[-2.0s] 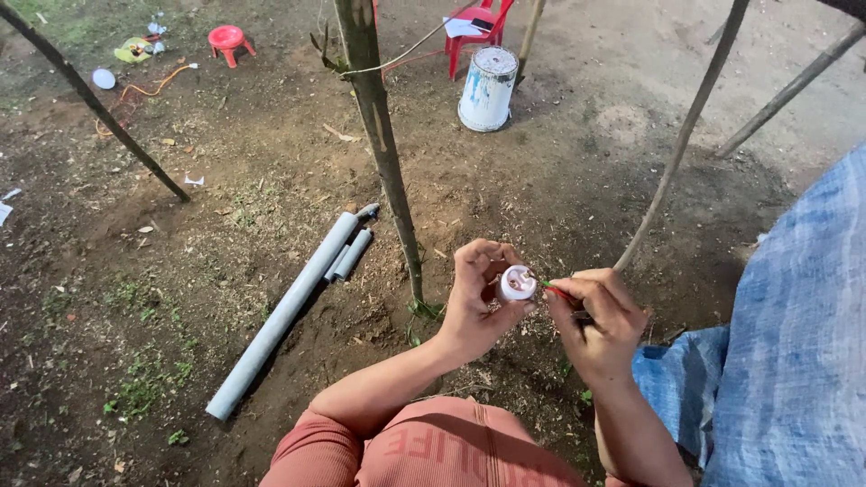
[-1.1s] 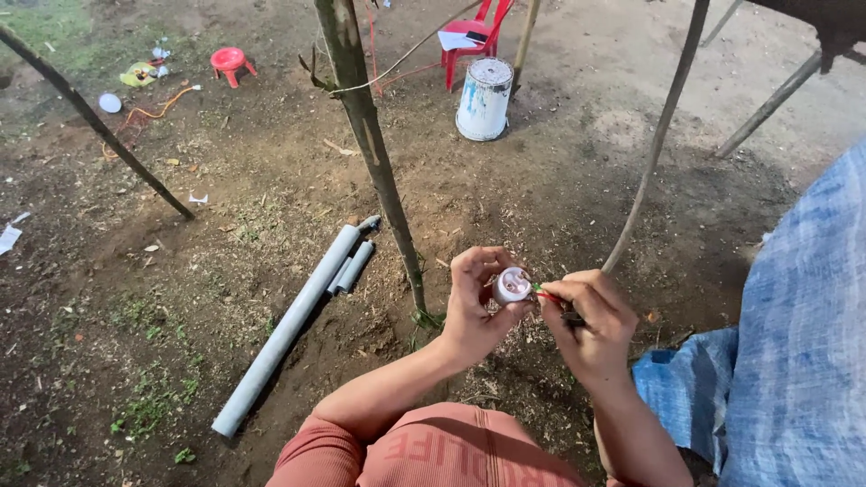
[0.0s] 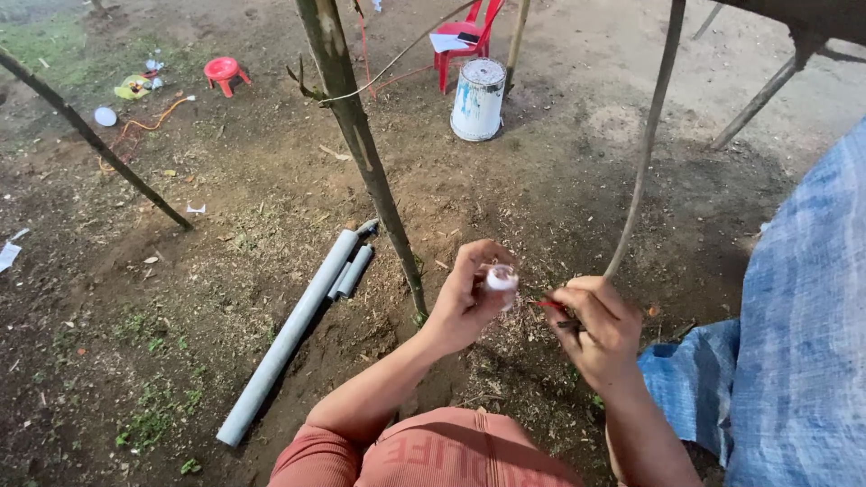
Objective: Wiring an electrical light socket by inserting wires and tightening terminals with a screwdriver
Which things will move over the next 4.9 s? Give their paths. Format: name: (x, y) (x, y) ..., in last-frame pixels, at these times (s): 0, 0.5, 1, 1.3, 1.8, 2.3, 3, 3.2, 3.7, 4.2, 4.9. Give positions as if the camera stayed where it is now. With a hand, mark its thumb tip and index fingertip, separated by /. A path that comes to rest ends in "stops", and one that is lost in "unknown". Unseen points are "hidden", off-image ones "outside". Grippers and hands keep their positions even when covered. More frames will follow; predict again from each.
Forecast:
white light socket: (499, 279) (491, 263) (497, 282) (498, 283) (500, 284) (499, 282) (494, 276) (497, 276) (508, 267) stops
black-handled screwdriver: (570, 325) (581, 319) (573, 325) (567, 318) (576, 314) (569, 321) (567, 314) (567, 311) (565, 306) (560, 295) (562, 290)
grey electrical cable with red and green wires: (645, 149) (638, 146) (661, 135) (656, 132) (659, 133) (660, 123) (639, 150) (640, 149) (644, 140) (644, 133) (645, 128)
left hand: (512, 296)/(504, 256) (524, 293)/(526, 279) (524, 299)/(526, 291) (526, 298)/(528, 292) (531, 296)/(530, 289) (529, 296)/(526, 293) (525, 294)/(524, 290) (527, 292)/(524, 288) (515, 289)/(498, 235) (519, 282)/(495, 237) (527, 280)/(501, 229)
right hand: (549, 300)/(553, 299) (546, 297)/(551, 302) (566, 311)/(551, 295) (566, 296)/(546, 287) (577, 295)/(550, 285) (580, 304)/(544, 283) (566, 286)/(548, 280) (559, 297)/(543, 282) (545, 280)/(545, 278) (543, 269)/(546, 271) (550, 267)/(551, 272)

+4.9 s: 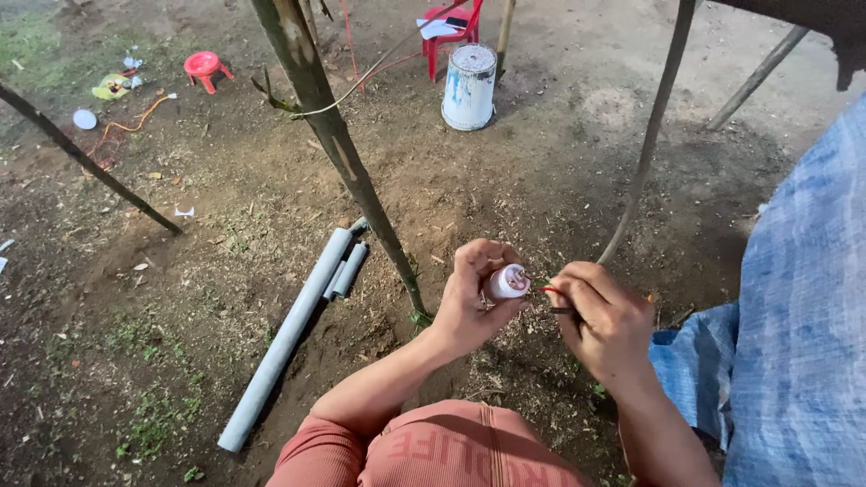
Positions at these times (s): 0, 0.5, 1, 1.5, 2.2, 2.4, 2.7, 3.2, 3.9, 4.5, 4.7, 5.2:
white light socket: (509, 281) (511, 287) (515, 291) (521, 297) (516, 301) (515, 302) (513, 299) (512, 301) stops
black-handled screwdriver: (564, 311) (568, 315) (573, 319) (580, 324) (576, 322) (576, 323) (574, 323) (577, 325) (578, 331) stops
left hand: (526, 298)/(497, 246) (526, 300)/(501, 251) (528, 308)/(502, 252) (535, 319)/(512, 256) (529, 325)/(508, 259) (525, 326)/(506, 257) (524, 322)/(504, 259) (525, 324)/(501, 258) (532, 330)/(500, 258) stops
right hand: (551, 286)/(552, 291) (554, 297)/(551, 294) (559, 308)/(557, 305) (567, 311)/(567, 317) (557, 312)/(561, 316) (558, 311)/(562, 317) (560, 312)/(561, 318) (556, 310)/(558, 317) (559, 313)/(563, 320) stops

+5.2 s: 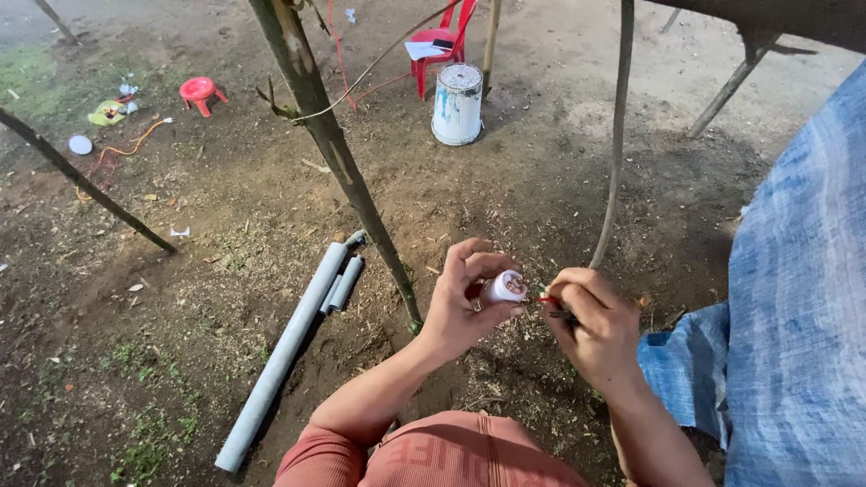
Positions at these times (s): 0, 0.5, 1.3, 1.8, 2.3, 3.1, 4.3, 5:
black-handled screwdriver: (564, 317) (561, 321) (564, 325) (564, 325) (561, 316) (552, 317) (542, 320) (566, 315)
grey electrical cable with red and green wires: (618, 135) (617, 140) (617, 144) (617, 142) (613, 139) (609, 136) (596, 143) (590, 150)
left hand: (523, 310)/(489, 245) (520, 307)/(496, 242) (525, 312)/(494, 245) (525, 314)/(498, 269) (526, 310)/(524, 272) (513, 304)/(517, 263) (515, 288)/(516, 264) (512, 271)/(520, 253)
right hand: (545, 296)/(548, 303) (547, 297)/(552, 304) (542, 301)/(550, 304) (542, 300)/(548, 302) (537, 294)/(542, 294) (528, 293)/(533, 300) (526, 298)/(527, 285) (569, 328)/(569, 293)

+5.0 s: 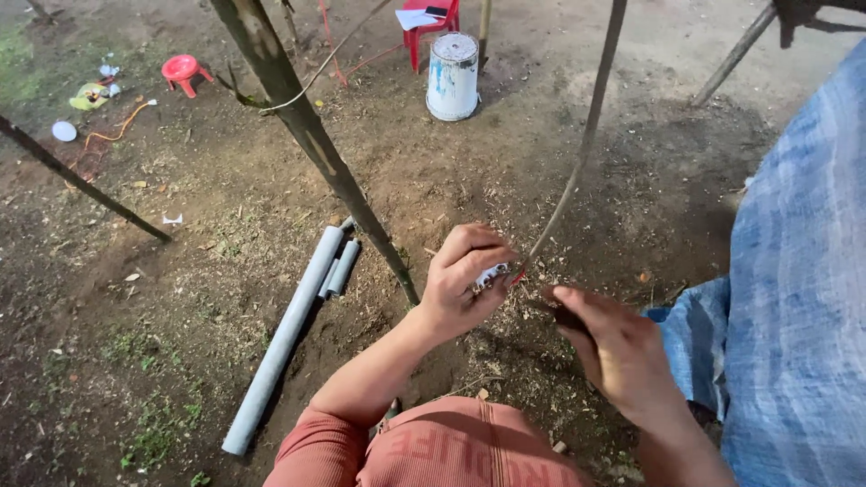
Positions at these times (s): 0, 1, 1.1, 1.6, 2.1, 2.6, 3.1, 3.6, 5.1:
white light socket: (490, 276) (487, 267) (487, 265) (482, 257) (478, 250) (480, 247) (474, 244) (472, 246) hidden
black-handled screwdriver: (563, 315) (553, 281) (556, 278) (554, 276) (548, 268) (546, 262) (544, 256) (543, 264) (535, 249)
grey electrical cable with red and green wires: (589, 138) (585, 116) (584, 116) (584, 115) (576, 116) (579, 113) (577, 110) stops
left hand: (505, 270)/(513, 253) (499, 258)/(509, 238) (500, 257)/(508, 238) (498, 251)/(504, 232) (491, 243)/(500, 225) (487, 240)/(500, 221) (486, 237)/(495, 220) (483, 240)/(492, 223) (482, 237)/(492, 228)
right hand: (566, 327)/(566, 293) (571, 301)/(573, 283) (571, 293)/(570, 275) (571, 300)/(575, 274) (560, 291)/(571, 268) (571, 282)/(569, 262) (559, 275)/(571, 251) (558, 282)/(560, 256) (543, 261)/(538, 237)

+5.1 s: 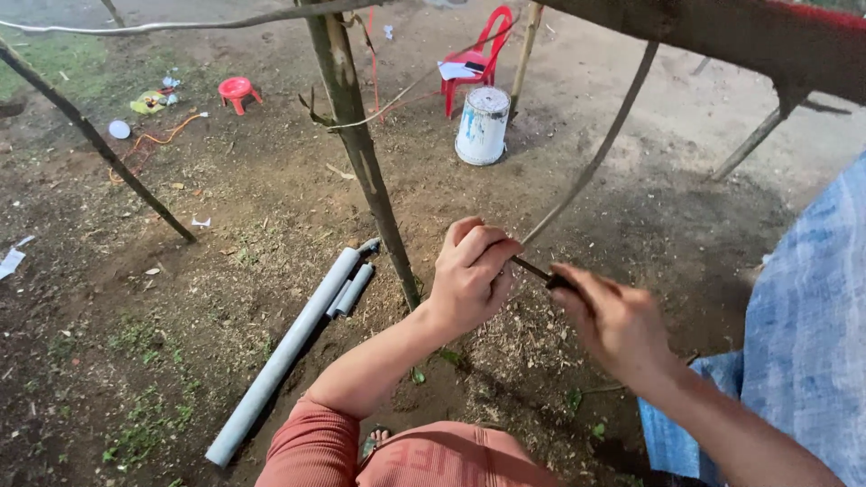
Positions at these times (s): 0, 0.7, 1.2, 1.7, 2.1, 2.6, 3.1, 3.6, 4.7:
white light socket: hidden hidden (503, 262) (500, 271) (520, 291) (512, 303) (500, 309) (503, 323) (527, 321)
black-handled screwdriver: (553, 280) (557, 289) (546, 281) (553, 329) (578, 313) (568, 312) (560, 318) (572, 304) (586, 331)
grey electrical cable with red and green wires: (602, 152) (608, 150) (612, 149) (633, 155) (640, 145) (639, 137) (640, 131) (612, 187) (663, 182)
left hand: (507, 259)/(517, 252) (521, 260)/(532, 256) (520, 257)/(526, 248) (520, 282)/(522, 265) (511, 282)/(526, 252) (527, 286)/(527, 268) (504, 283)/(503, 276) (489, 286)/(491, 294) (517, 313)/(512, 310)
right hand: (560, 291)/(557, 269) (558, 301)/(559, 275) (559, 297)/(543, 282) (536, 291)/(534, 284) (537, 284)/(544, 280) (531, 287)/(539, 279) (526, 285)/(529, 281) (550, 285)/(535, 276) (574, 316)/(548, 285)

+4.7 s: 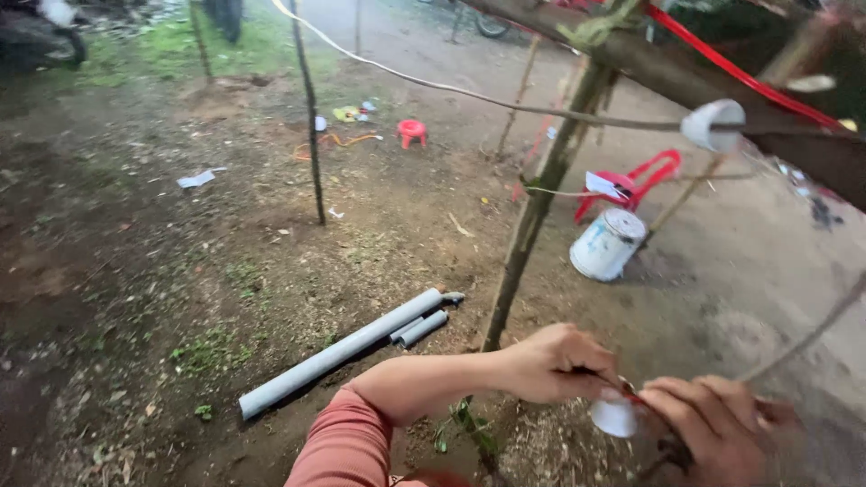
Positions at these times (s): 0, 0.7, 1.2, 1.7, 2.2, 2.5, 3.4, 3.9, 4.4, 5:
white light socket: (614, 413) (618, 405) (609, 397) (606, 400) (605, 405) (606, 409) (607, 376) (615, 361) (616, 360) (619, 354)
black-handled screwdriver: (673, 453) (666, 462) (630, 445) (635, 448) (622, 455) (654, 474) (668, 425) (672, 419) (668, 424) (673, 412)
grey electrical cable with red and green wires: (812, 335) (855, 300) (797, 303) (786, 300) (776, 300) (800, 303) (825, 291) (807, 280) (808, 283) (818, 285)
left hand: (614, 398)/(605, 394) (625, 393)/(605, 388) (587, 385)/(581, 395) (598, 385)/(584, 380) (600, 392)/(575, 396) (560, 389)/(547, 397) (605, 387)/(624, 350) (628, 383)/(637, 341) (628, 384)/(637, 343) (615, 367)/(636, 338)
right hand: (663, 431)/(643, 389) (639, 436)/(636, 394) (613, 395)/(613, 384) (613, 388)/(614, 386) (603, 399)/(604, 394) (619, 412)/(619, 405) (636, 379)/(639, 370) (640, 379)/(648, 376) (639, 380)/(642, 373) (644, 371)/(643, 359)

